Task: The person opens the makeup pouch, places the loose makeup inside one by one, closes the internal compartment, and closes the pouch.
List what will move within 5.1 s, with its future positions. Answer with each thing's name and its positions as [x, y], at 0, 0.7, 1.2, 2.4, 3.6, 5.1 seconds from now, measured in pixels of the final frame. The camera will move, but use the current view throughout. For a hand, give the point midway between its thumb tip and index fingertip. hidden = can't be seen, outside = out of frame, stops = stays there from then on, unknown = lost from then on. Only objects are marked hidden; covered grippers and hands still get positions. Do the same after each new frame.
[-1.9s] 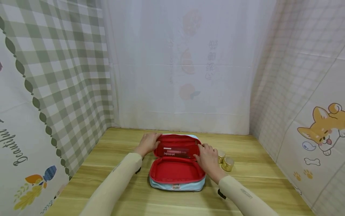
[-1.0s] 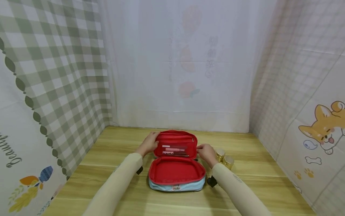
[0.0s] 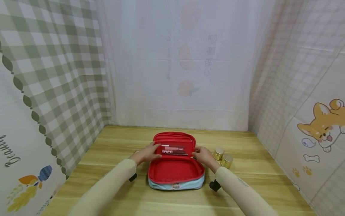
small gold cream jar: [227, 161] [227, 161] [227, 161] [226, 161] [212, 160] [177, 160]
left hand: [164, 151] [165, 166] [161, 175] [158, 179] stops
right hand: [197, 153] [198, 155] [207, 155] [232, 164] [218, 163] [181, 165]

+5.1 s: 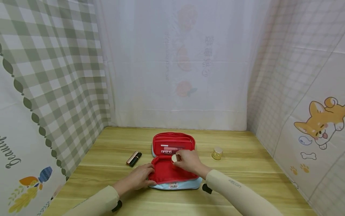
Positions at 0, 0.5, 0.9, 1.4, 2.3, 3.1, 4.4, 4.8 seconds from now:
right hand: [180, 164] [180, 167] [180, 167] [180, 167] [202, 147] [221, 149] [221, 158] [217, 158]

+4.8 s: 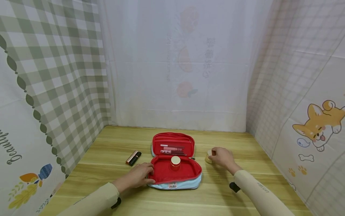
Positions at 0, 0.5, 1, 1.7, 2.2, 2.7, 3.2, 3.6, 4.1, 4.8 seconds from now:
small gold cream jar: [210, 156] [204, 154] [195, 154] [186, 160] [185, 163] stops
left hand: [156, 182] [156, 181] [156, 181] [156, 181] [156, 181] [156, 181] [154, 176] [146, 168] [139, 160] [134, 156]
right hand: [216, 159] [209, 157] [199, 158] [191, 163] [189, 167] [194, 167] [195, 174] stops

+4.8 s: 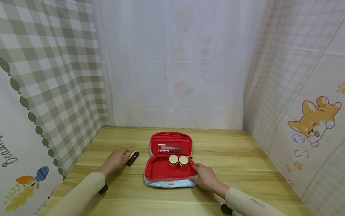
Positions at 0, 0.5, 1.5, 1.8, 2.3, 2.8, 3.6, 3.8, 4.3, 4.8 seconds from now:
rose gold lipstick: [130, 155] [131, 155] [131, 155] [129, 155] [130, 152] [141, 151] [156, 158] [158, 159] [161, 160] [161, 162]
left hand: [132, 156] [132, 157] [131, 160] [129, 160] [131, 155] [142, 154] [158, 161] [160, 161] [163, 162] [163, 165]

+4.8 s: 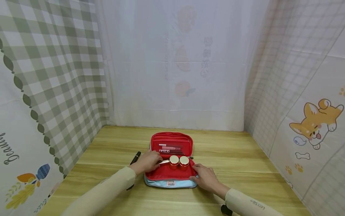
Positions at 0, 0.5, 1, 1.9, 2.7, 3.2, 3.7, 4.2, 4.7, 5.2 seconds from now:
black lipstick: [135, 158] hidden hidden [136, 157] [137, 157] [137, 157] [136, 156] [138, 153] [144, 154] [151, 159]
left hand: [163, 165] [160, 160] [148, 153] [139, 158] [137, 160] [136, 160] [136, 159] [139, 156] [145, 158] [153, 162]

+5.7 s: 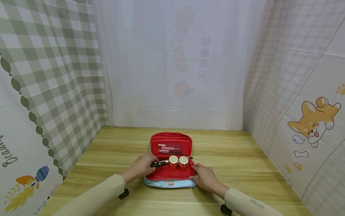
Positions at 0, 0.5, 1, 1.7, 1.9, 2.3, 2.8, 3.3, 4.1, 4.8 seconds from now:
left hand: [159, 167] [163, 172] [164, 173] [158, 159] [155, 152] [153, 143] [154, 144] [157, 146] [154, 138] [155, 139]
right hand: [194, 174] [194, 174] [194, 175] [195, 165] [199, 156] [200, 147] [196, 146] [195, 144] [193, 138] [194, 140]

